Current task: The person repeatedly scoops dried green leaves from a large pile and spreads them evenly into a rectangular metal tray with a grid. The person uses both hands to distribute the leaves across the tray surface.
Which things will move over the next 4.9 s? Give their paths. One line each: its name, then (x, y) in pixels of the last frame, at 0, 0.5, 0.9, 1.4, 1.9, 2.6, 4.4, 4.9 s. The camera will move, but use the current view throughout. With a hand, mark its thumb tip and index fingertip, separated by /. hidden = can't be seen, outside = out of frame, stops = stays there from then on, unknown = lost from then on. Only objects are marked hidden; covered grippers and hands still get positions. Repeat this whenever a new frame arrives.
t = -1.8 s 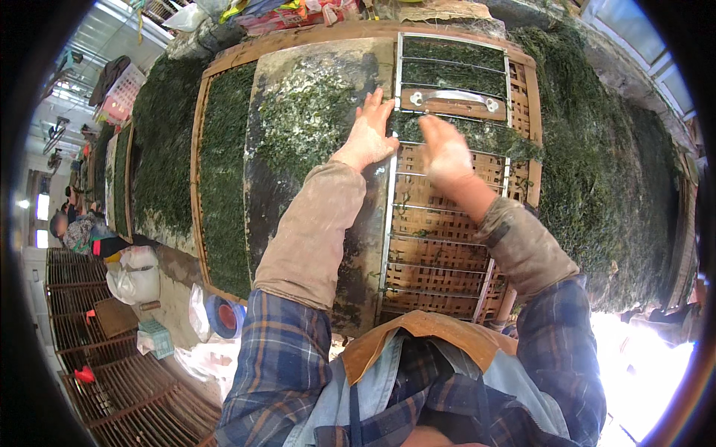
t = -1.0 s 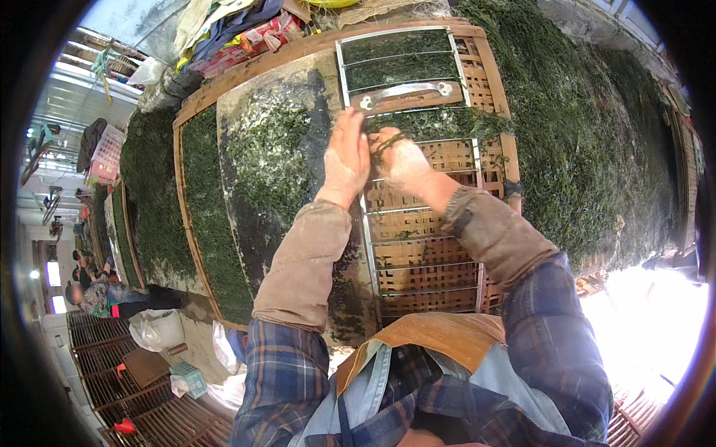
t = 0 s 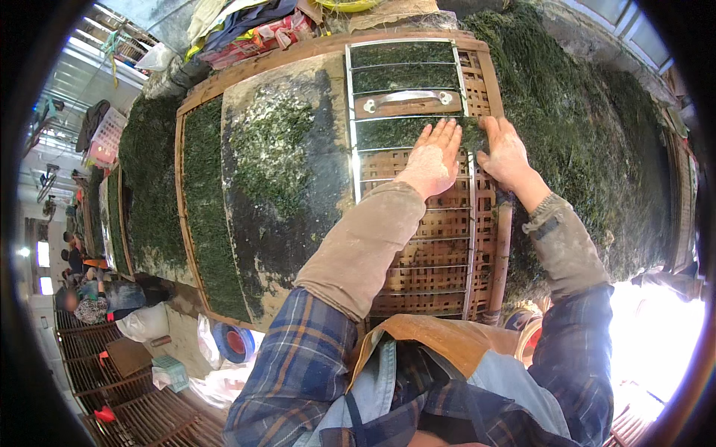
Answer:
strip of green seaweed: (409, 132) (406, 132) (412, 130) (412, 131) (404, 131) (376, 141) stops
left hand: (453, 159)/(456, 128) (453, 160)/(456, 144) (421, 150)/(432, 134) (409, 153)/(418, 131) (438, 153)/(450, 134) (385, 152)/(363, 115) (373, 128)/(360, 112) (379, 128)/(371, 108)
right hand: (482, 155)/(479, 131) (437, 116)/(438, 101) (474, 121)/(473, 116) (442, 125)/(444, 123) (471, 185)/(479, 154) (450, 160)/(446, 129) (297, 159)/(290, 152) (301, 153)/(295, 148)

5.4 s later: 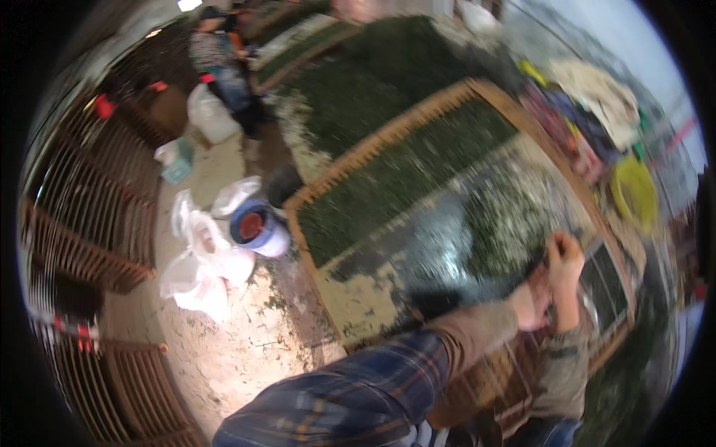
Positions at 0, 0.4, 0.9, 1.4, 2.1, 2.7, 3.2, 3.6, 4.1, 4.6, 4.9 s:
wooden press block with metal handle: (587, 313) (587, 313) (587, 313) (587, 313) (566, 324) stops
right hand: (549, 241)/(552, 237) (591, 303)/(593, 296) (562, 325)/(564, 316) (556, 317)/(564, 304) (560, 309)/(564, 312) (566, 313)/(569, 314) stops

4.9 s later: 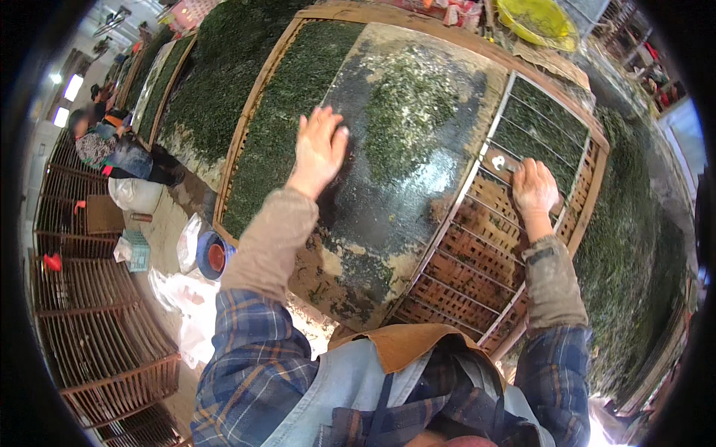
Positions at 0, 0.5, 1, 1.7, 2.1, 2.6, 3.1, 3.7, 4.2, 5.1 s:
bunch of long green seaweed strands: hidden hidden hidden hidden hidden (586, 230) (628, 264) (604, 278) (658, 285) hidden
left hand: (343, 132)/(338, 118) (388, 283)/(403, 254) (373, 234)/(380, 206) (569, 308)/(584, 293) (584, 276)/(590, 258) (588, 236)/(591, 212) (628, 259)/(635, 243) (591, 293)/(613, 277) (657, 282)/(672, 270) unknown
right hand: (522, 168)/(525, 168) (523, 206)/(530, 189) (508, 355)/(517, 348) (565, 338)/(580, 336) (563, 341)/(578, 337) (561, 345)/(577, 340) (562, 343)/(578, 338) (562, 340)/(578, 335) (562, 336)/(577, 332) (621, 294)/(621, 285)

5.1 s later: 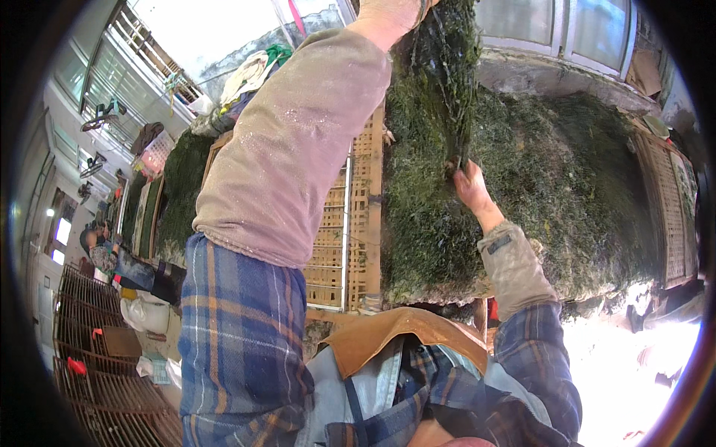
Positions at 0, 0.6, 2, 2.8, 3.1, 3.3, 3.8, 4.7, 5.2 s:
bunch of long green seaweed strands: (445, 67) (425, 77) (399, 56) (473, 53) (493, 129) (486, 193) (382, 215) (337, 241) (242, 232)
left hand: outside (421, 2)/outside (449, 129)/(449, 110) (498, 112)/(486, 80) (446, 193)/(443, 192) (443, 186)/(443, 186) (394, 233)/(393, 228) (372, 214)/(375, 207) (294, 245)/(316, 231)
right hand: (455, 167)/(448, 162) (421, 131)/(449, 109) outside outside unknown

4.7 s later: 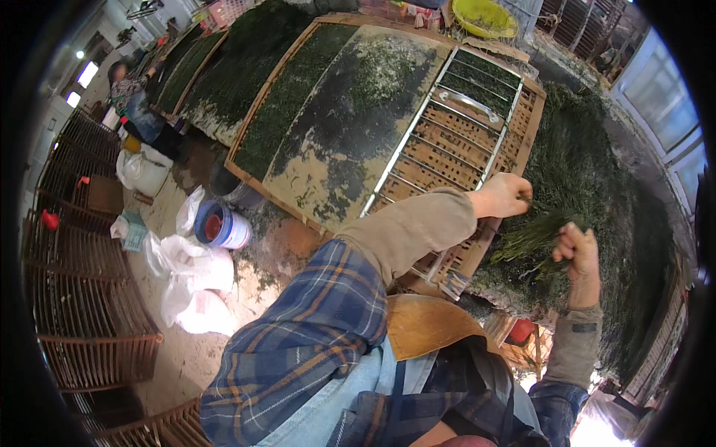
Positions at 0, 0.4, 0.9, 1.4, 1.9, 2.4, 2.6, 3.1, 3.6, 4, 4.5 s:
bunch of long green seaweed strands: (535, 239) (447, 164) (382, 56) (443, 100) (451, 108) (416, 82) (416, 82) (416, 82) (456, 118) (451, 108) (464, 111)
small clump of chopped seaweed: hidden hidden hidden hidden hidden (371, 96) (368, 89) (430, 75) (489, 146) hidden hidden
left hand: (521, 206)/(522, 200) (445, 197)/(460, 188) (410, 62)/(414, 62) (422, 113)/(428, 107) (435, 126)/(442, 113) (432, 118)/(441, 103) (440, 116)/(445, 103) (399, 97)/(403, 98) (433, 135)/(440, 129) (431, 123)/(433, 122) (416, 124)/(427, 96)
right hand: (570, 224)/(564, 230) (513, 148)/(509, 161) (453, 100)/(453, 108) (472, 143)/(485, 148) (516, 154)/(521, 147) (378, 109)/(365, 89) (374, 92)/(368, 85) (437, 77)/(440, 69) (494, 156)/(491, 146) (479, 152)/(476, 137) (430, 137)/(436, 118)

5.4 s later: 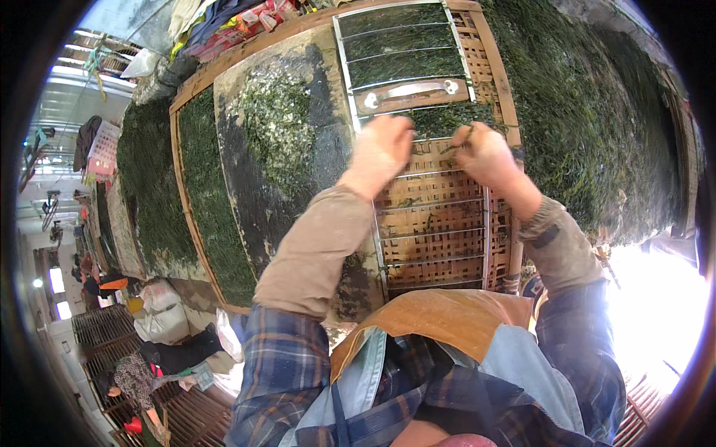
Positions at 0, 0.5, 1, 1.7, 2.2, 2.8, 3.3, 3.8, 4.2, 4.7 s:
bunch of long green seaweed strands: (434, 122) (440, 121) (415, 125) (415, 126) (415, 127) (397, 130) (362, 145) stops
small tuft of chopped seaweed: hidden hidden hidden hidden hidden hidden hidden (266, 146) (343, 57) (421, 121)
left hand: (410, 130)/(408, 126) (424, 125)/(422, 122) (470, 148)/(470, 119) (385, 130)/(384, 129) (402, 146)/(383, 104) (403, 144)/(380, 100) (408, 133)/(392, 103) (395, 123)/(382, 97) (411, 140)/(386, 99) (403, 145)/(380, 99)
right hand: (460, 150)/(459, 146) (452, 131)/(450, 126) (488, 127)/(478, 102) (460, 119)/(462, 113) (475, 124)/(460, 103) (436, 117)/(433, 105) (335, 141)/(327, 132) (264, 148)/(263, 141) (346, 39)/(340, 30) (424, 124)/(421, 115)

